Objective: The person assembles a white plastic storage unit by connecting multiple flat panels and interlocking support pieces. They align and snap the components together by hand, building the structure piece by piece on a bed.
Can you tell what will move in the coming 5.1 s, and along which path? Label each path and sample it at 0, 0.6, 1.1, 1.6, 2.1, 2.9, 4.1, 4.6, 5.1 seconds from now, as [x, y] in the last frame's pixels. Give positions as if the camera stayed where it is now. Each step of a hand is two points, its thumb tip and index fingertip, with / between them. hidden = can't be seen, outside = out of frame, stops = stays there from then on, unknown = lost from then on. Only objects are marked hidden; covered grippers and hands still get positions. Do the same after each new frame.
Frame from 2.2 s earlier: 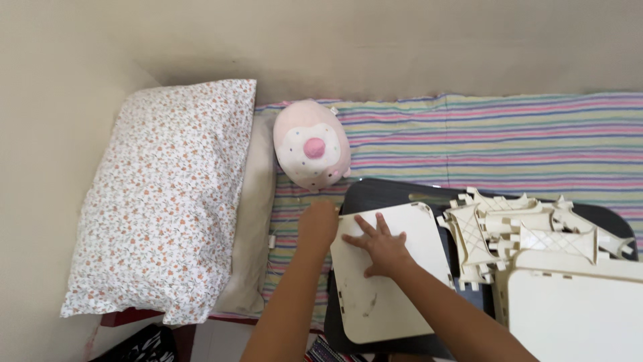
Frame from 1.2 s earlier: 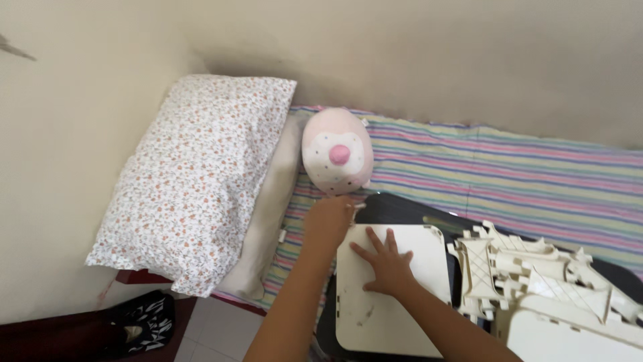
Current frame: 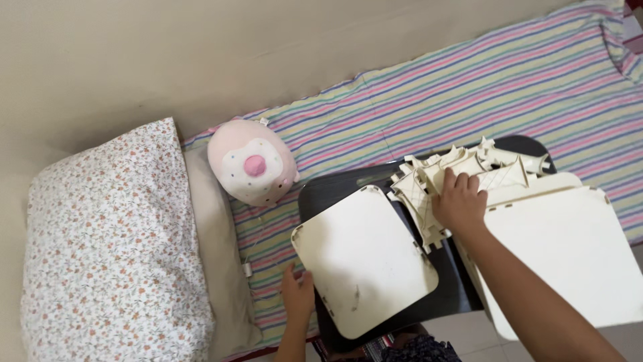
white square plastic panel with scuff mark: [364, 261] [351, 272] [344, 279] [345, 279] [349, 268] [365, 275] [378, 275] [378, 275] [377, 268]
curved white plastic corner support: [438, 181] [422, 194] [422, 194] [422, 194] [422, 194] [422, 194] [438, 173] [347, 211] [303, 204]
left hand: [308, 270]/[294, 263] [295, 264]/[295, 255] [302, 262]/[296, 242] [305, 271]/[284, 249] [312, 265]/[296, 259] [316, 274]/[309, 258] [339, 238]/[324, 213] [342, 213]/[341, 189] [314, 205]/[307, 197]
right hand: [435, 197]/[452, 168] [422, 298]/[437, 272] [403, 324]/[424, 301] [389, 287]/[395, 282] outside [435, 289]/[448, 275] [447, 173]/[449, 169] [349, 210]/[339, 204] [376, 256]/[369, 231]

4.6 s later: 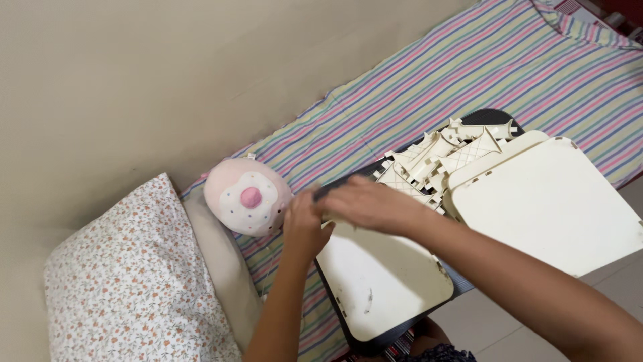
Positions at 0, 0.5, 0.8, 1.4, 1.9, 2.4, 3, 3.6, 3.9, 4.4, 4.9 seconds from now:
white square plastic panel with scuff mark: [382, 274] [382, 267] [384, 270] [387, 276] [388, 278] [391, 277] [380, 274] [380, 274] [386, 263] [391, 284] outside
curved white plastic corner support: [334, 213] [296, 222] [301, 228] [306, 237] [309, 244] [310, 240] [310, 240] [310, 240] [299, 245] [312, 279] outside
left hand: [334, 222]/[328, 198] [307, 222]/[299, 216] [313, 227]/[307, 226] [315, 233]/[310, 228] [316, 237]/[312, 233] [329, 260]/[296, 247] [545, 359]/[543, 318] [319, 276]/[309, 266] [324, 273]/[318, 270] [338, 286]/[344, 276] [560, 344]/[563, 337]
right hand: [338, 214]/[327, 212] [379, 255]/[365, 233] [386, 276]/[365, 249] [386, 285]/[369, 257] [387, 288]/[369, 258] [390, 289]/[373, 257] [563, 291]/[564, 277] [298, 215]/[311, 203] [296, 253]/[301, 227] [322, 289]/[316, 266] outside

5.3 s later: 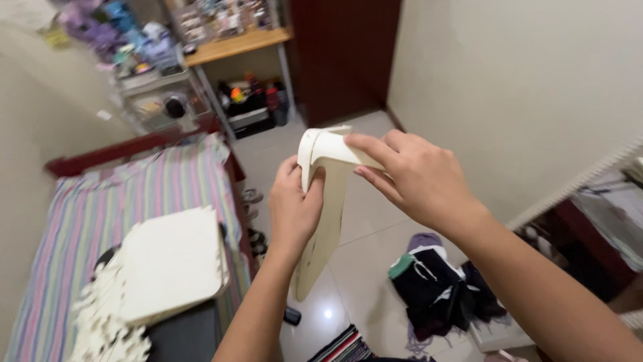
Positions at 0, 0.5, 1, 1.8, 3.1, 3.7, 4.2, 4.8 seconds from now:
white square plastic panel with scuff mark: [323, 216] [356, 236] [343, 239] [270, 336] outside outside [149, 318] [290, 234]
curved white plastic corner support: [344, 149] [421, 178] [413, 180] outside outside outside outside [128, 233]
flat white lattice-pattern support: [109, 292] [109, 292] [109, 292] [109, 292] [109, 292] [73, 284] [186, 172] [384, 141]
left hand: [319, 171]/[315, 168] [383, 199]/[380, 203] [372, 193]/[369, 195] outside/[193, 358] outside outside outside [165, 239]/[209, 218]
right hand: [359, 171]/[352, 139] [434, 198]/[429, 167] [423, 206]/[425, 166] [261, 276]/[269, 266] [112, 307]/[90, 309] [78, 297]/[70, 297] [180, 141]/[169, 144] [414, 105]/[367, 116]

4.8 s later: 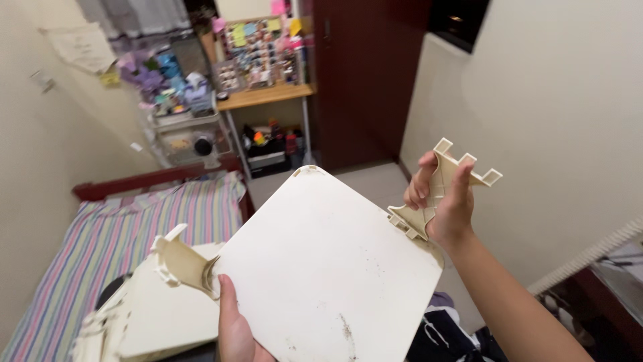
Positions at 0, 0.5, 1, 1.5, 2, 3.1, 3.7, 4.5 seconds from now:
white square plastic panel with scuff mark: [330, 277] [351, 267] [351, 265] [341, 270] [220, 331] outside outside [166, 321]
curved white plastic corner support: [186, 263] [207, 240] [206, 241] [202, 253] outside outside outside outside
flat white lattice-pattern support: [440, 193] [469, 206] [463, 209] [438, 202] [271, 217] outside outside [229, 212]
curved white plastic corner support: hidden hidden hidden hidden hidden hidden [101, 357] [277, 188]
left hand: [219, 273]/[258, 254] [247, 253]/[274, 244] [246, 255]/[281, 242] [239, 272]/[264, 254] outside outside outside outside/[76, 346]
right hand: [477, 163]/[424, 169] [504, 191]/[455, 198] [494, 199]/[450, 204] [461, 175]/[426, 195] [328, 219]/[323, 192] [158, 352]/[139, 359] outside [275, 183]/[274, 170]

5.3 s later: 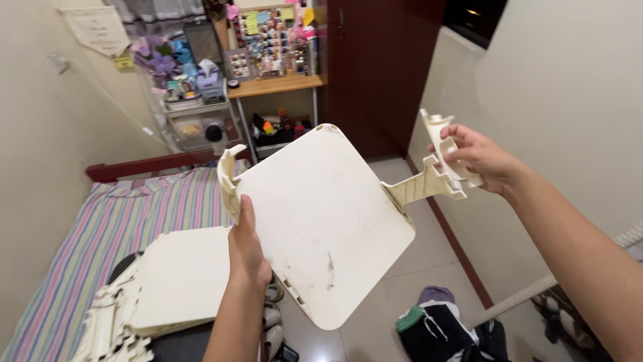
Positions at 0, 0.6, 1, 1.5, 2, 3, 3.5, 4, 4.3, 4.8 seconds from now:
white square plastic panel with scuff mark: [323, 223] [351, 219] [353, 232] [353, 228] [348, 234] [342, 233] [340, 229] [347, 205] [344, 207] [347, 227]
curved white plastic corner support: [230, 183] [312, 188] [347, 205] [372, 222] [375, 222] [354, 215] [368, 228] [382, 264] [395, 289] [423, 269]
flat white lattice-pattern support: [422, 185] [446, 207] [441, 215] [427, 214] [405, 212] [424, 232] [399, 220] [384, 209] [391, 194] [410, 214]
curved white plastic corner support: [447, 149] [428, 141] [430, 131] [424, 134] [416, 140] [411, 141] [412, 143] [402, 159] [415, 182] [397, 206]
left hand: [244, 198]/[263, 197] [292, 195]/[312, 210] [312, 203]/[324, 231] [326, 212]/[324, 235] [330, 213]/[325, 236] [314, 208]/[311, 235] [323, 215]/[316, 233] [341, 239]/[332, 231] [340, 255]/[348, 233] [338, 290]/[352, 231]
right hand: [445, 158]/[441, 137] [453, 140]/[428, 130] [441, 132]/[418, 123] [432, 136]/[415, 126] [421, 143]/[404, 133] [415, 144]/[396, 136] [417, 147]/[396, 139] [395, 166]/[398, 161] [399, 143]/[387, 165] [371, 183]/[377, 176]

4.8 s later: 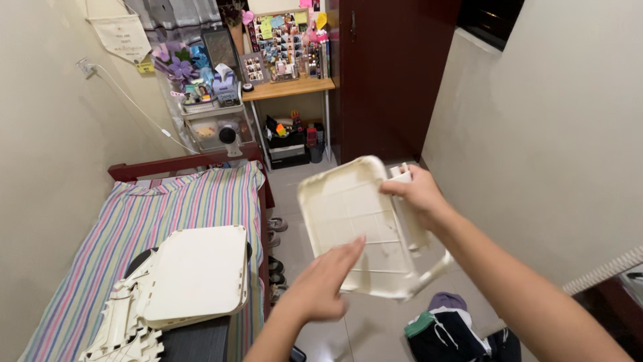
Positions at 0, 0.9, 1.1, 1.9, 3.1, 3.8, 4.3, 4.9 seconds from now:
white square plastic panel with scuff mark: [357, 229] [403, 246] [415, 243] [450, 242] [437, 245] [438, 234] [458, 259] [479, 273]
curved white plastic corner support: [432, 274] [402, 323] [410, 326] [432, 331] [434, 328] [413, 310] [418, 321] [405, 301]
flat white lattice-pattern support: [419, 218] [452, 253] hidden hidden hidden hidden [600, 234] outside
curved white plastic corner support: [408, 209] [431, 205] [460, 204] [502, 206] [488, 199] [533, 162] [517, 155] [511, 131]
left hand: [346, 291]/[361, 233] [392, 216]/[391, 201] [408, 216]/[407, 202] [445, 209]/[445, 194] [434, 210]/[434, 193] [417, 197]/[418, 186] [441, 206]/[445, 199] [452, 200]/[459, 198]
right hand: [382, 186]/[389, 179] [414, 220]/[414, 192] [439, 215]/[449, 175] [474, 207]/[499, 201] [458, 200]/[480, 194] [553, 166]/[536, 135] [556, 141]/[514, 152] [524, 126]/[491, 146]

